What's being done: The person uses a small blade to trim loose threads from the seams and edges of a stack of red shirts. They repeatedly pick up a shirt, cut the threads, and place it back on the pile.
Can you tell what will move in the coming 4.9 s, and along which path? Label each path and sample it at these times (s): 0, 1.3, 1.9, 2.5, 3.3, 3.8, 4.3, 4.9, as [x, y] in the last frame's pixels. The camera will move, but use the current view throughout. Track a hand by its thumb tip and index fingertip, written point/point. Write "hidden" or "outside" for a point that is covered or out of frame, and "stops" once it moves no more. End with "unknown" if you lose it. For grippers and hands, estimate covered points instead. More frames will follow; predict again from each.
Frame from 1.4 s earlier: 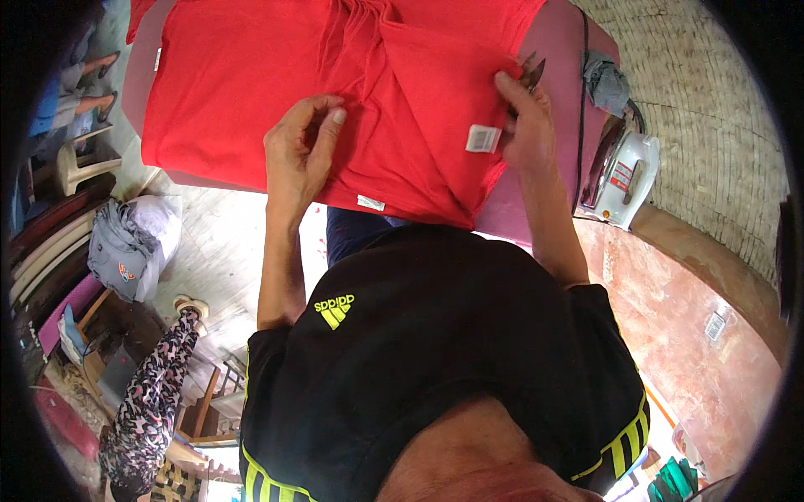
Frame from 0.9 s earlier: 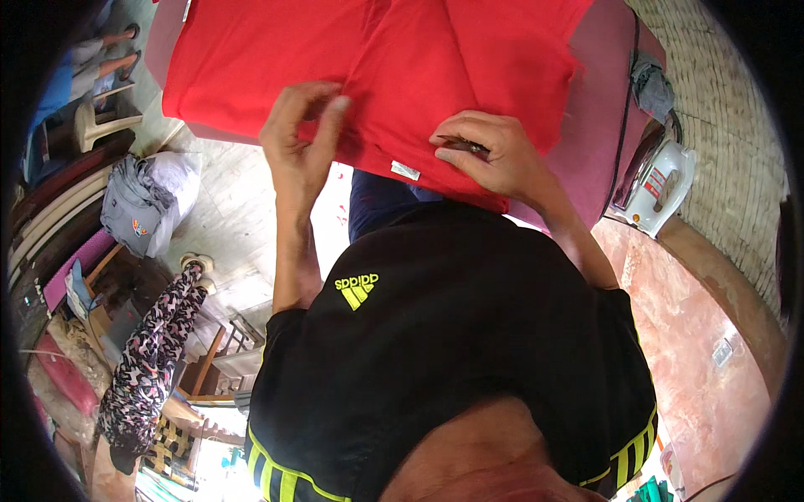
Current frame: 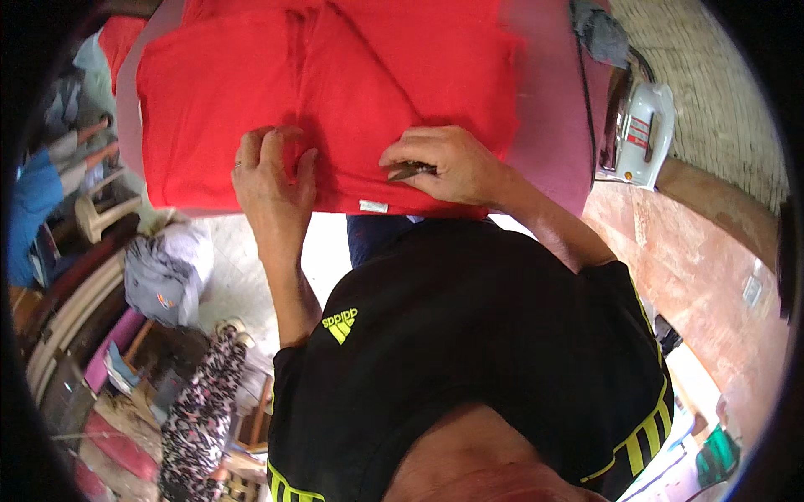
small metal thread snips: [412, 169] [548, 45] [490, 18] [402, 53] [404, 74] [363, 84] stops
red shirt: [329, 115] [383, 105] [347, 100] [311, 111] [324, 114] [322, 121] [321, 124] [322, 128]
left hand: [305, 146]/[294, 133] [471, 28]/[479, 18] [377, 28]/[374, 24] [308, 135]/[308, 127] [336, 131]/[310, 113] [327, 109]/[323, 105] [315, 115]/[312, 110] [309, 121]/[300, 112]
right hand: [397, 174]/[385, 162] [520, 43]/[511, 21] [463, 27]/[452, 19] [384, 58]/[377, 44] [368, 93]/[365, 68] [366, 95]/[356, 77] [359, 90]/[352, 77] [364, 90]/[353, 86]

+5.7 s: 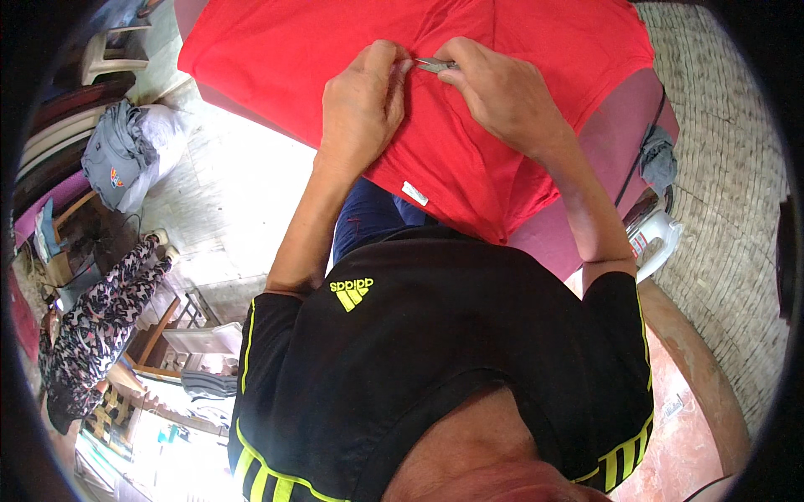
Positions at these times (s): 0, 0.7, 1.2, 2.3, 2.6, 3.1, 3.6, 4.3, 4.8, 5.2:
small metal thread snips: [437, 65] [438, 82] [450, 71] [498, 72] [489, 134] [488, 121] [454, 108] [485, 120] [464, 121] [475, 122]
left hand: [406, 66]/[402, 58] [402, 71]/[396, 68] [393, 61]/[391, 62] [412, 89]/[418, 64] [407, 110]/[409, 96] [428, 112]/[433, 103] [425, 95]/[430, 90] [418, 111]/[419, 100] [327, 95]/[326, 105] [408, 99]/[405, 84]
right hand: [444, 71]/[447, 60] [445, 86]/[443, 74] [447, 81]/[452, 66] [488, 82]/[484, 65] [485, 128]/[476, 115] [472, 130]/[483, 106] [452, 122]/[466, 105] [460, 123]/[469, 104] [455, 131]/[461, 106] [455, 129]/[463, 106]

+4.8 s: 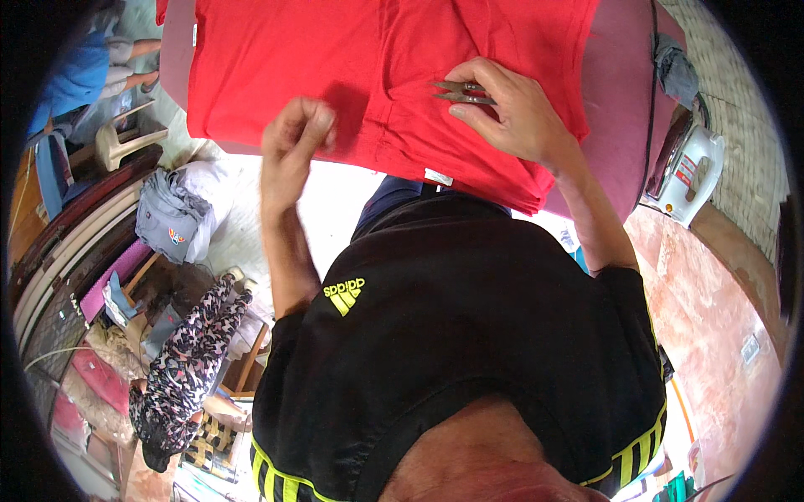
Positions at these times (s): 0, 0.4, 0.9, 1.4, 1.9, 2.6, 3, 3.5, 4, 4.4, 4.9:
small metal thread snips: [462, 93] [473, 90] [488, 91] [483, 86] [411, 82] [494, 90] [490, 94] [501, 22] [492, 92] [451, 73] [450, 84]
left hand: [327, 115]/[330, 123] [400, 92]/[391, 80] [379, 103]/[369, 97] [383, 96]/[378, 88] [371, 86]/[369, 80] [390, 117]/[376, 108] [431, 76]/[431, 67] [420, 72]/[427, 36] [392, 81]/[414, 48] [392, 77]/[410, 47] [395, 70]/[408, 47]
right hand: [458, 105]/[454, 80] [456, 104]/[455, 79] [458, 99]/[458, 77] [455, 101]/[458, 71] [417, 91]/[416, 72] [476, 93]/[474, 77] [476, 97]/[473, 79] [473, 23]/[480, 8] [448, 86]/[452, 73] [414, 81]/[413, 60] [425, 82]/[416, 59]

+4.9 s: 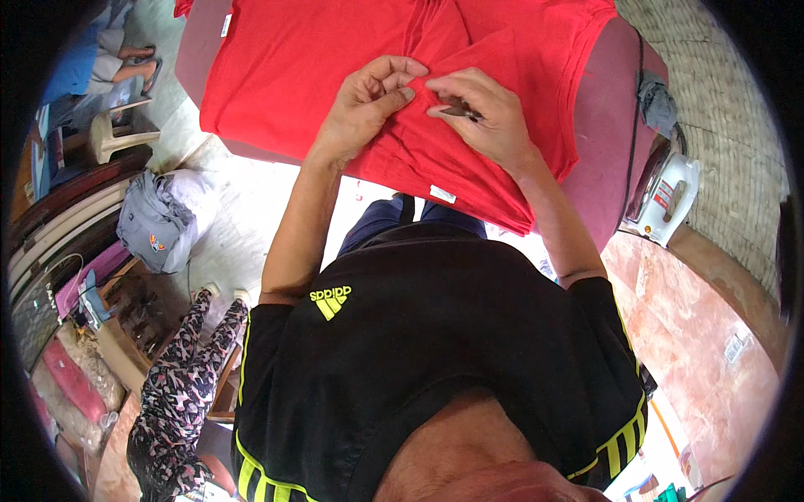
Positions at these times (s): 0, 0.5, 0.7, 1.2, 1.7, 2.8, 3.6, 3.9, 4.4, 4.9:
small metal thread snips: [460, 110] [471, 98] [471, 98] [461, 87] [457, 94] [474, 64] [477, 128] [408, 181] [443, 174] [512, 150]
red shirt: [396, 93] [398, 96] [399, 97] [395, 100] [396, 100] [388, 102] [406, 92] [412, 93] [415, 99] [438, 108]
left hand: [410, 92]/[426, 72] [412, 106]/[424, 91] [408, 105]/[417, 97] [404, 97]/[408, 78] [407, 103]/[409, 96] [388, 87]/[399, 81] [381, 133]/[373, 133] [370, 131]/[358, 120] [412, 134]/[397, 118] [471, 78]/[487, 63]
right hand: [436, 106]/[433, 84] [447, 105]/[456, 79] [449, 107]/[457, 81] [449, 98]/[447, 79] [450, 102]/[448, 84] [449, 79]/[451, 56] [448, 120]/[449, 108] [419, 181]/[404, 167] [446, 165]/[440, 146] [593, 116]/[568, 93]

